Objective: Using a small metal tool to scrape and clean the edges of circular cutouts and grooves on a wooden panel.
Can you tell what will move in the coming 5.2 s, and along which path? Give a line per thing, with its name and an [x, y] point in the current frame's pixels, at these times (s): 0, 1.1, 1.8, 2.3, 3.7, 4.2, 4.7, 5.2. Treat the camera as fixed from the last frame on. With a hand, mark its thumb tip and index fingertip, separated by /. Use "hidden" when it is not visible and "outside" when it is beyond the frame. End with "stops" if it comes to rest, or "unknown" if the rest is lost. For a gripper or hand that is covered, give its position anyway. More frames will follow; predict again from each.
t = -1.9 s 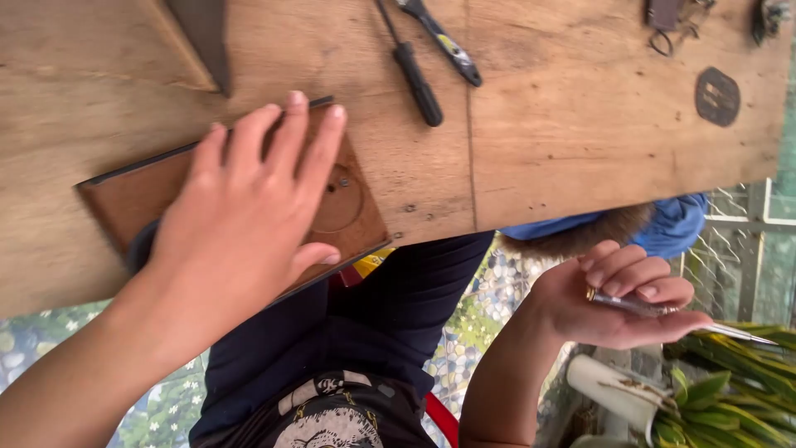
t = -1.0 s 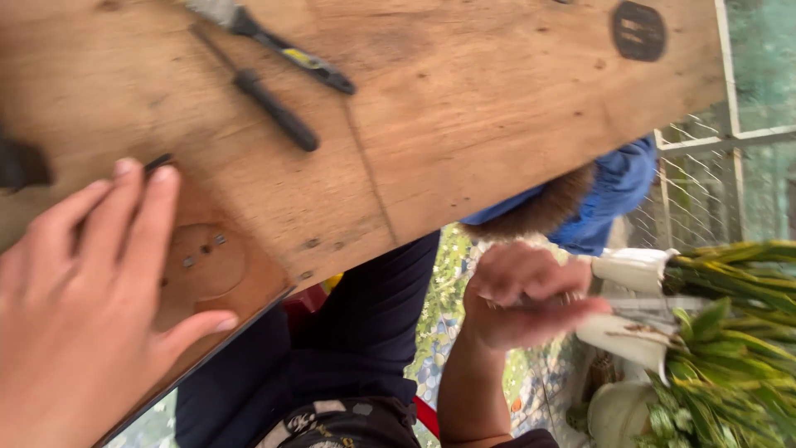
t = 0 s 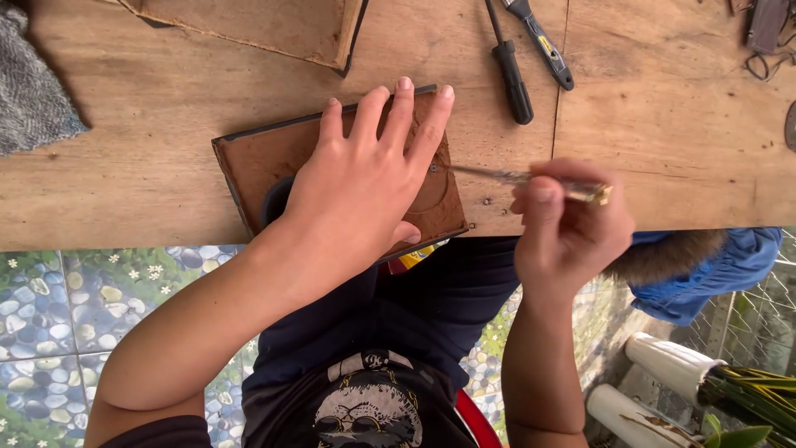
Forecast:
clear-handled tester screwdriver: [527, 179] [501, 176] [560, 183] [508, 168] [532, 101] [508, 144] [471, 213] [448, 231]
left hand: [408, 240]/[447, 91] [412, 237]/[450, 93] [412, 239]/[451, 91] [437, 222]/[435, 74] [423, 225]/[439, 73] [424, 213]/[436, 63] [367, 183]/[412, 100] [416, 180]/[394, 123]
right hand: [548, 173]/[543, 171] [505, 171]/[508, 170] [580, 193]/[573, 180] [513, 161]/[508, 167] [533, 84]/[521, 104] [510, 127]/[521, 130] [480, 216]/[495, 222] [449, 238]/[452, 229]

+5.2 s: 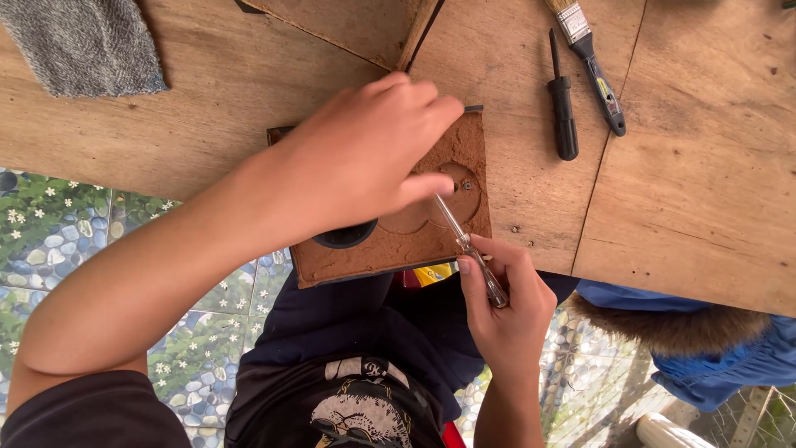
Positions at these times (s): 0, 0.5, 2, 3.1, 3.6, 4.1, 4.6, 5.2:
clear-handled tester screwdriver: [469, 249] [454, 245] [446, 244] [442, 245] [441, 245] [449, 245] [443, 246] [430, 252]
left hand: [447, 192]/[437, 134] [423, 261]/[424, 111] [385, 208]/[403, 122] [387, 211]/[403, 130] stops
right hand: [468, 257]/[474, 248] [454, 260]/[464, 249] [447, 261]/[460, 255] [441, 264]/[455, 255] [443, 265]/[455, 256] [454, 262]/[461, 257] [444, 265]/[457, 257] [428, 271]/[443, 259]

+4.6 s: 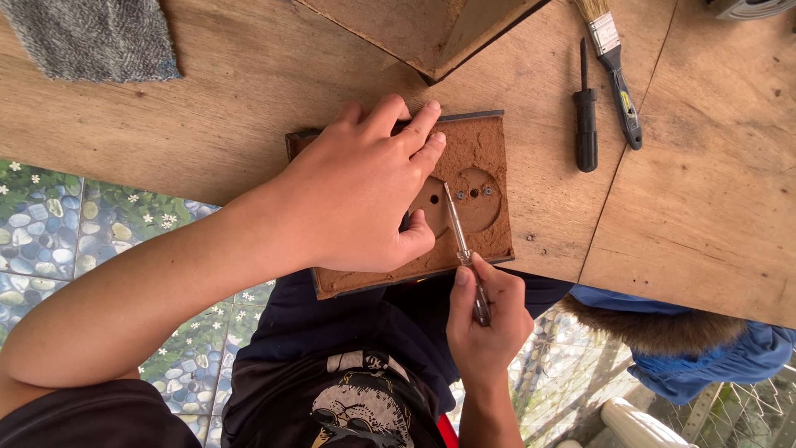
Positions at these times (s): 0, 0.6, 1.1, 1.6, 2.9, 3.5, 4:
clear-handled tester screwdriver: [464, 254] [451, 259] [470, 252] [454, 260] [453, 259] [524, 259] [532, 263]
right hand: [464, 273]/[477, 265] [450, 279]/[465, 268] [475, 268]/[482, 261] [454, 278]/[467, 266] [453, 276]/[464, 269] [527, 274]/[536, 271] [530, 271]/[538, 273]

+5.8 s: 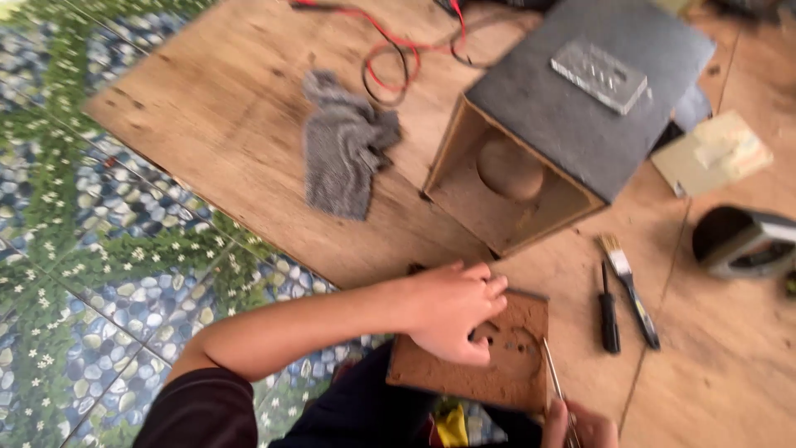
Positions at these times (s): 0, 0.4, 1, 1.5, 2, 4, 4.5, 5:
clear-handled tester screwdriver: [561, 398] [549, 392] [555, 394] [553, 395] [562, 398] hidden hidden [666, 424]
brown wooden panel with circular cutouts: [473, 341] [469, 333] [472, 329] [475, 329] [480, 334] [490, 331] stops
left hand: [485, 348]/[499, 304] [486, 339]/[505, 291] [487, 337]/[502, 290] [490, 341]/[504, 293] [494, 342]/[505, 293] [368, 303]/[431, 143] outside/[497, 255] [549, 387]/[556, 314]

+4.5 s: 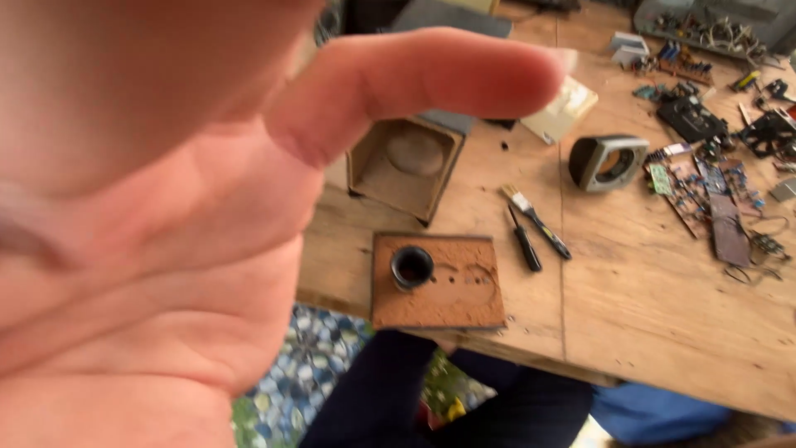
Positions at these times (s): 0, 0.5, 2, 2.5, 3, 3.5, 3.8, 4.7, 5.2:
clear-handled tester screwdriver: hidden [575, 290] [514, 220] [507, 214] [507, 213] [510, 217] [512, 217] [508, 223] [506, 222]
left hand: [355, 259]/[364, 140] [471, 275]/[468, 232] [460, 333]/[464, 258] [461, 339]/[466, 253] [462, 331]/[467, 255] [461, 339]/[467, 256] [461, 339]/[467, 256] [461, 344]/[465, 259] [463, 344]/[461, 264]
right hand: [785, 189]/[727, 230] [592, 257]/[591, 297] [552, 192]/[517, 201] [526, 181]/[502, 194] [513, 177]/[498, 196] [524, 183]/[505, 198] [530, 183]/[509, 196] [530, 185]/[512, 205] [526, 185]/[508, 206]

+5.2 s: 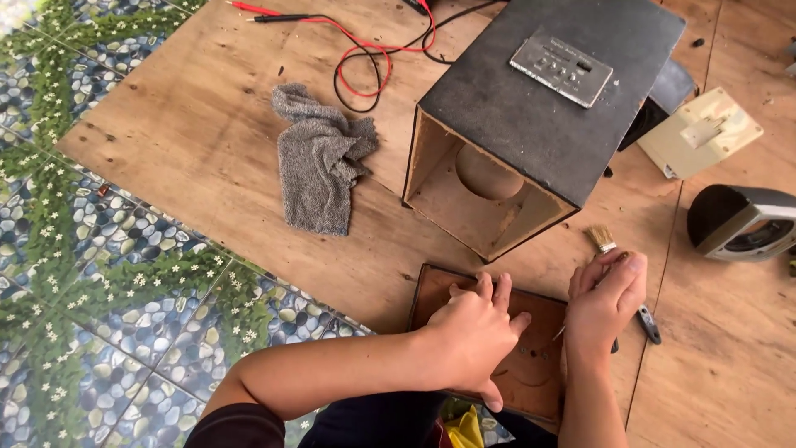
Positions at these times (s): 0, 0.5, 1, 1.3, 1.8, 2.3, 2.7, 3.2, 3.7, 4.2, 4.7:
clear-handled tester screwdriver: [590, 294] [589, 299] [609, 303] [615, 309] [610, 308] [603, 305] [608, 301] [595, 309] [588, 362] [572, 370] [569, 372]
brown wooden panel with circular cutouts: [490, 342] [487, 343] [477, 332] [480, 328] [481, 337] [480, 337] [481, 338] [488, 345] [484, 343] stops
right hand: [632, 257]/[598, 274] [625, 264]/[592, 274] [643, 269]/[605, 277] [647, 269]/[607, 279] [653, 275]/[612, 280] [652, 272]/[612, 280] [654, 271]/[616, 281] [650, 282]/[612, 277] [550, 346]/[576, 330] [553, 353]/[557, 342] [555, 354]/[556, 360]

